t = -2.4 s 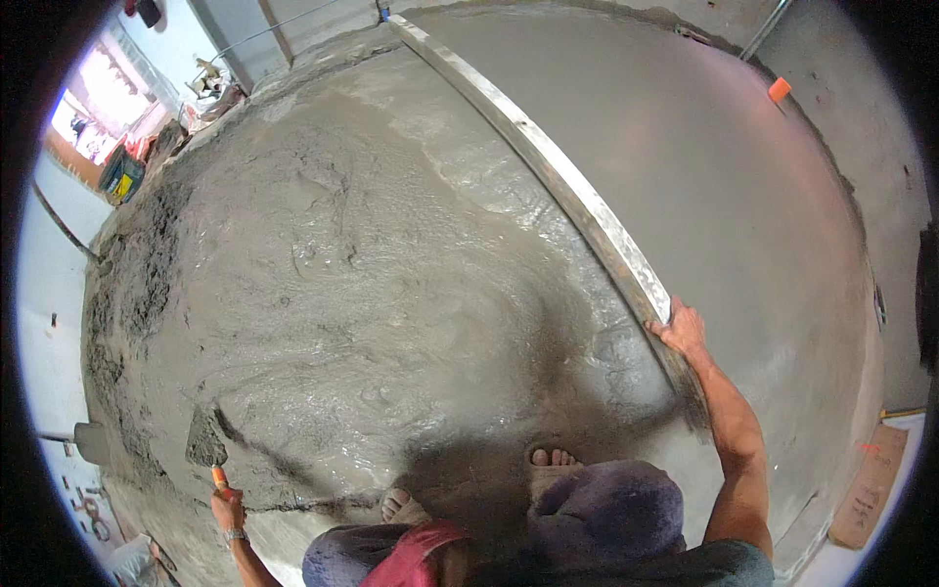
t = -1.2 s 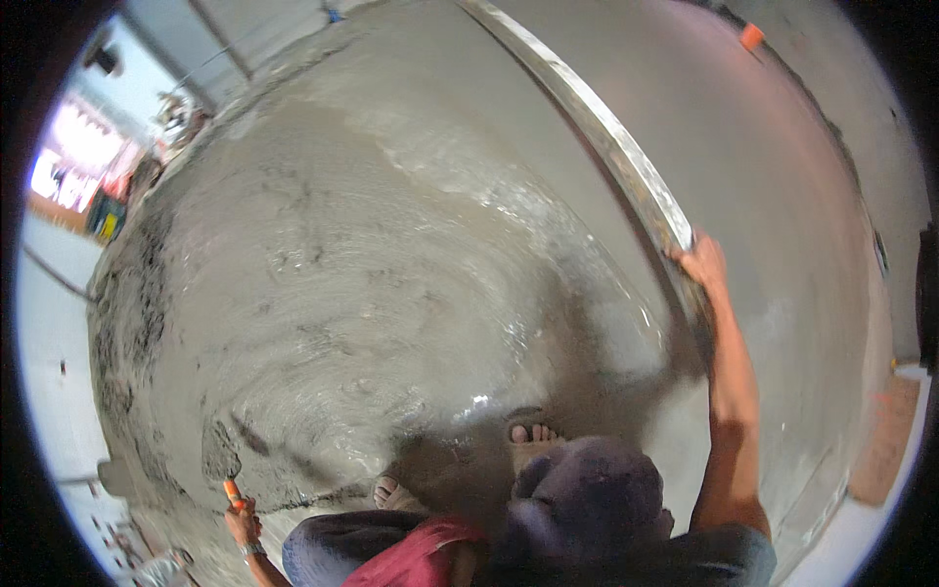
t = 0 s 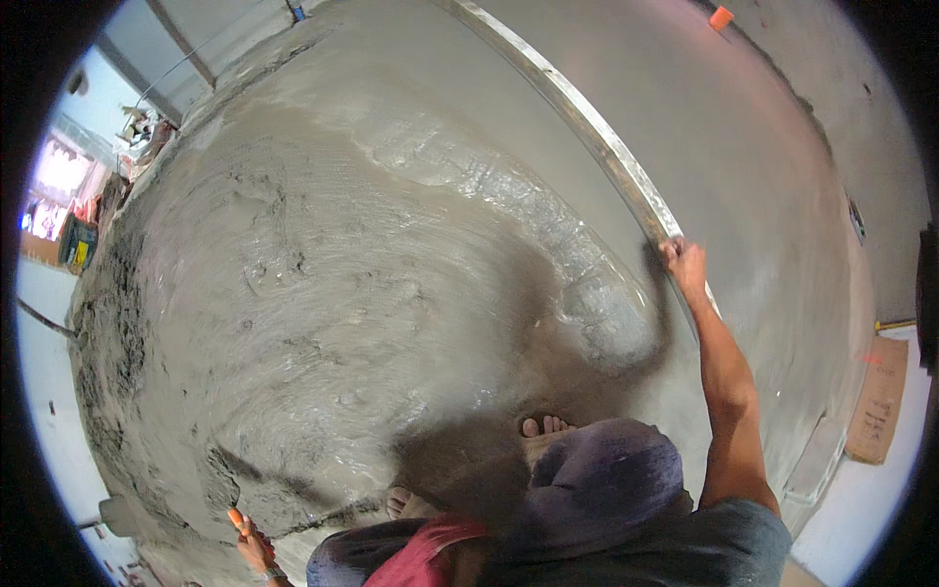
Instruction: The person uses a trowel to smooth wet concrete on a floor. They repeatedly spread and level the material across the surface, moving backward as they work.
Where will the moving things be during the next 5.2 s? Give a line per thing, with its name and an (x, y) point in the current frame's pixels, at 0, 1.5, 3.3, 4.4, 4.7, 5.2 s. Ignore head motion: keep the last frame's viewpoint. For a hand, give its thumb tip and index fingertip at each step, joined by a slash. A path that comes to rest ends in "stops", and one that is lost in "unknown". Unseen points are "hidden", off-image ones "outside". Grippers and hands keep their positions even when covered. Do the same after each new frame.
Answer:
orange-handled trowel: (229, 500) (276, 451) (489, 219) (554, 206) (590, 207) (608, 236)
long aluminum screed bar: (602, 139) (635, 174) stops
left hand: (243, 515)/(252, 529) (291, 469)/(281, 467) (469, 268)/(453, 260) (523, 335)/(511, 286) (417, 454)/(403, 408) (409, 468)/(390, 426)
right hand: (665, 246)/(668, 246) (580, 434)/(587, 427) (574, 422)/(577, 425) (545, 217)/(540, 223) (585, 208)/(576, 222) (605, 243)/(593, 257)

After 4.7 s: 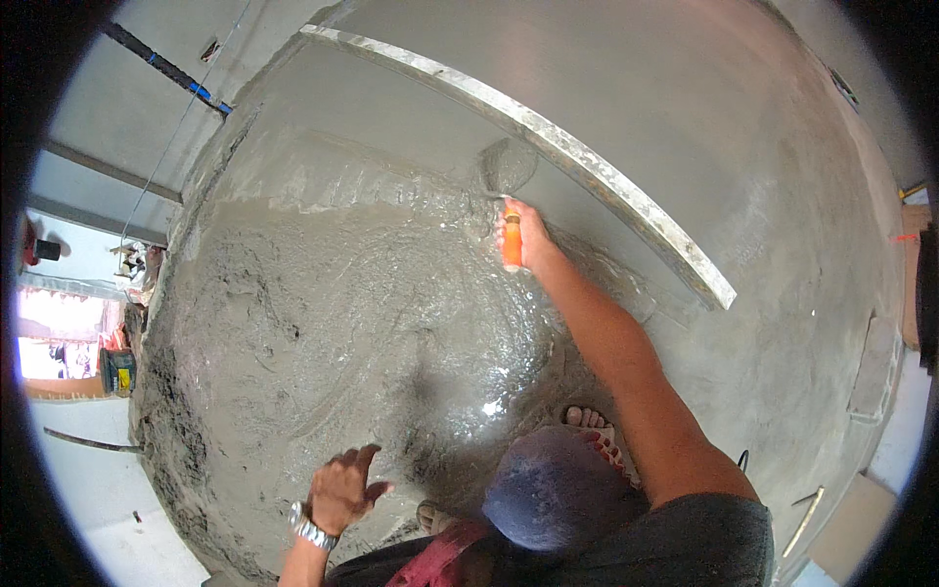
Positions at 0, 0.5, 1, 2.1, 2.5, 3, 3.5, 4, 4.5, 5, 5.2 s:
orange-handled trowel: (505, 198) (528, 223) (620, 299) (643, 323) (635, 294) (575, 325) (550, 384) stops
long aluminum screed bar: (546, 135) (546, 135) (546, 135) (546, 135) (546, 135) (546, 135) (546, 135) (558, 101) (555, 92) (589, 103) (589, 103)
left hand: (393, 484)/(373, 448) (388, 497)/(367, 465) (386, 514)/(364, 480) (383, 515)/(361, 475) (383, 516)/(359, 477) (386, 509)/(366, 470) (389, 499)/(370, 463) (391, 494)/(370, 464) stops
right hand: (509, 198)/(506, 215) (538, 227)/(532, 245) (627, 307)/(617, 323) (655, 366)/(665, 340) (646, 335)/(657, 311) (580, 352)/(586, 332) (628, 293)/(645, 273) (692, 212)/(715, 197) (676, 192)/(699, 182) (697, 205)/(715, 197) (698, 205)/(714, 195)

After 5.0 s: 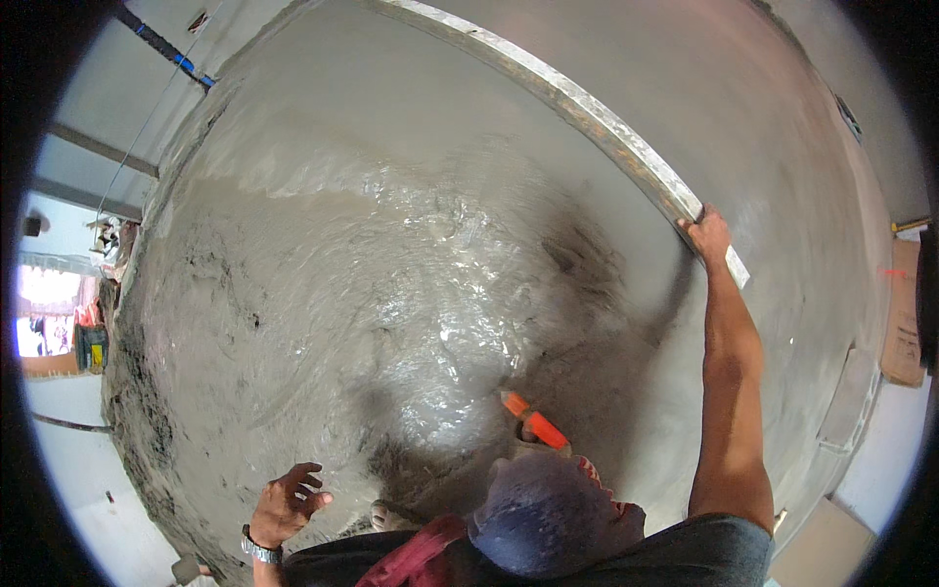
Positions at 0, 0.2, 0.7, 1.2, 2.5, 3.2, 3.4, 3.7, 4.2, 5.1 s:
orange-handled trowel: (509, 396) (509, 396) (509, 396) (503, 394) (447, 266) (366, 317) (351, 267) (373, 150) (341, 417) (299, 244)
long aluminum screed bar: (578, 103) (579, 103) (568, 100) (282, 136) stops
left hand: (333, 500)/(317, 474) (334, 496)/(317, 470) (336, 497)/(318, 467) (348, 540)/(325, 497) (331, 552)/(309, 508) (331, 548)/(310, 508) (332, 567)/(310, 531) (323, 572)/(307, 537) (335, 568)/(316, 535) (316, 585)/(305, 552)
right hand: (683, 222)/(703, 215) (684, 221)/(703, 213) (680, 219)/(694, 205) (523, 423)/(538, 401) (465, 283)/(488, 281) (376, 326)/(400, 324) (363, 269)/(387, 268) (378, 166)/(397, 178) (365, 408)/(381, 400) (319, 248)/(335, 241)

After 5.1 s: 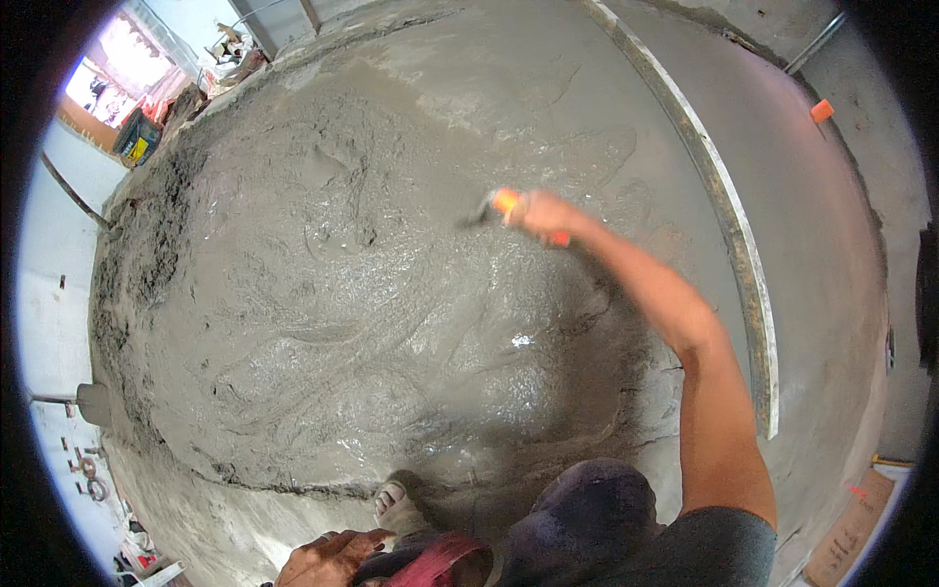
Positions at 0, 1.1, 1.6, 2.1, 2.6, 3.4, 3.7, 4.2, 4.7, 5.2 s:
orange-handled trowel: (490, 204) (533, 177) (522, 309) (545, 193) (469, 325) (487, 277) (509, 116) (437, 332) (420, 282) (453, 128)
left hand: (382, 581)/(387, 540) (380, 583)/(388, 548) outside/(404, 535) (387, 585)/(393, 545) outside/(400, 541) (382, 586)/(389, 545) outside/(383, 549) (381, 583)/(389, 544) outside/(378, 548) outside/(384, 552)
right hand: (510, 222)/(524, 225) (547, 193)/(563, 203) (543, 327)/(556, 315) (557, 207)/(579, 215) (498, 336)/(511, 317) (515, 284)/(537, 277) (512, 137)/(530, 150) (463, 337)/(474, 327) (453, 294)/(473, 280) (461, 138)/(482, 149)

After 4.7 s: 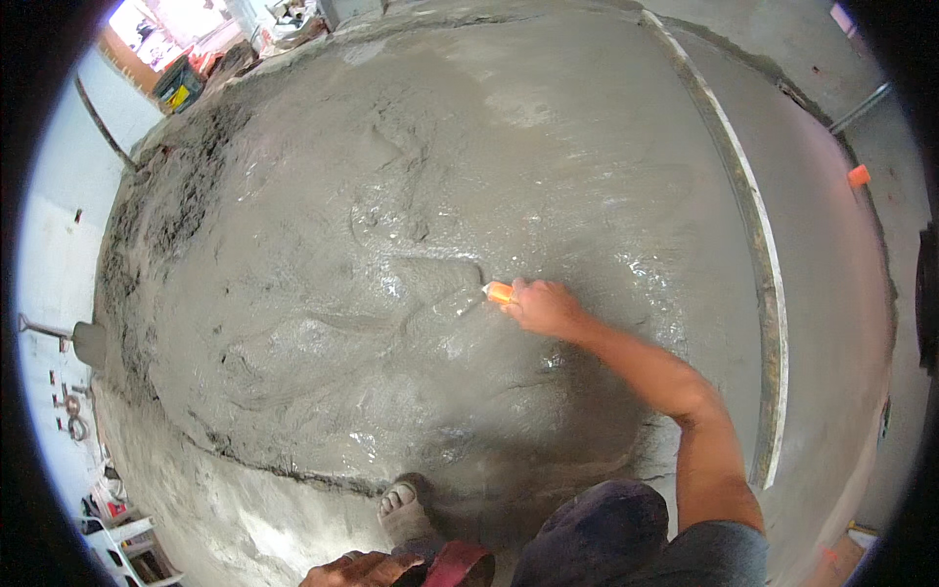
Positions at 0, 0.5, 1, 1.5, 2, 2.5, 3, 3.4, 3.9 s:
orange-handled trowel: (472, 288) (533, 138) (509, 323) (545, 292) (533, 177) (541, 348) (664, 248) (528, 354) (357, 436)
left hand: outside/(413, 561) outside/(420, 566) outside/(421, 570) outside/(417, 569) outside/(418, 573) outside/(423, 573) outside/(438, 578) outside/(450, 584) outside/(433, 578)
right hand: (505, 306)/(525, 295) (541, 151)/(558, 166) (529, 334)/(541, 322) (569, 306)/(585, 299) (547, 187)/(562, 189) (555, 361)/(567, 349) (657, 270)/(655, 280) (556, 383)/(564, 375) (373, 463)/(387, 463)

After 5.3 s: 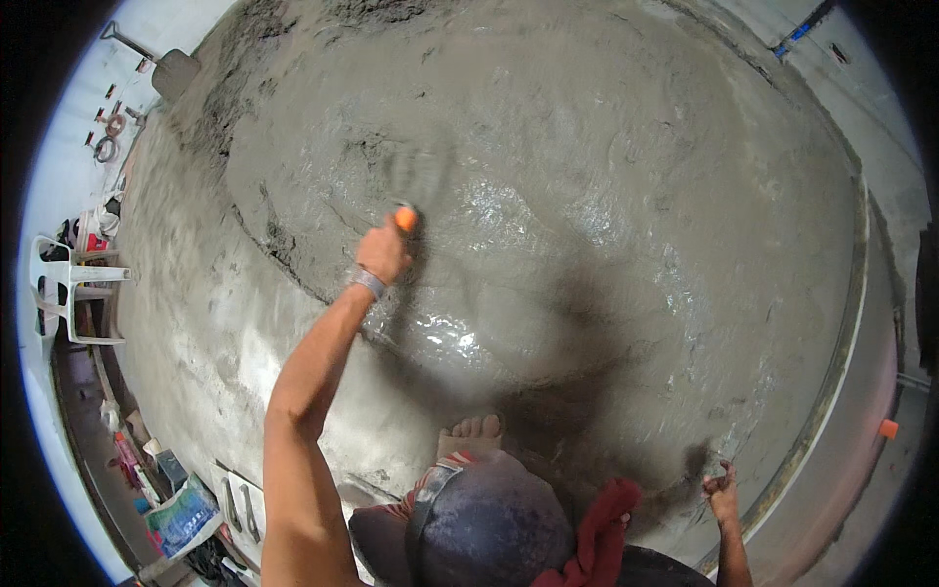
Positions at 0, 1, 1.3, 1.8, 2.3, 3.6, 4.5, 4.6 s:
orange-handled trowel: (405, 198) (230, 221) (257, 231) (265, 224) (263, 225) (301, 271) (335, 246) (365, 259)
left hand: (403, 253)/(389, 228) (246, 253)/(233, 246) (266, 263)/(253, 256) (275, 251)/(266, 248) (278, 260)/(265, 249) (316, 321)/(302, 306) (348, 292)/(332, 281) (380, 313)/(361, 297)
right hand: (705, 477)/(722, 462) (721, 481)/(728, 472) (717, 480)/(720, 475) (718, 485)/(719, 483) (714, 479)/(714, 480) (707, 472)/(703, 468) (709, 481)/(707, 475) (709, 482)/(706, 476)

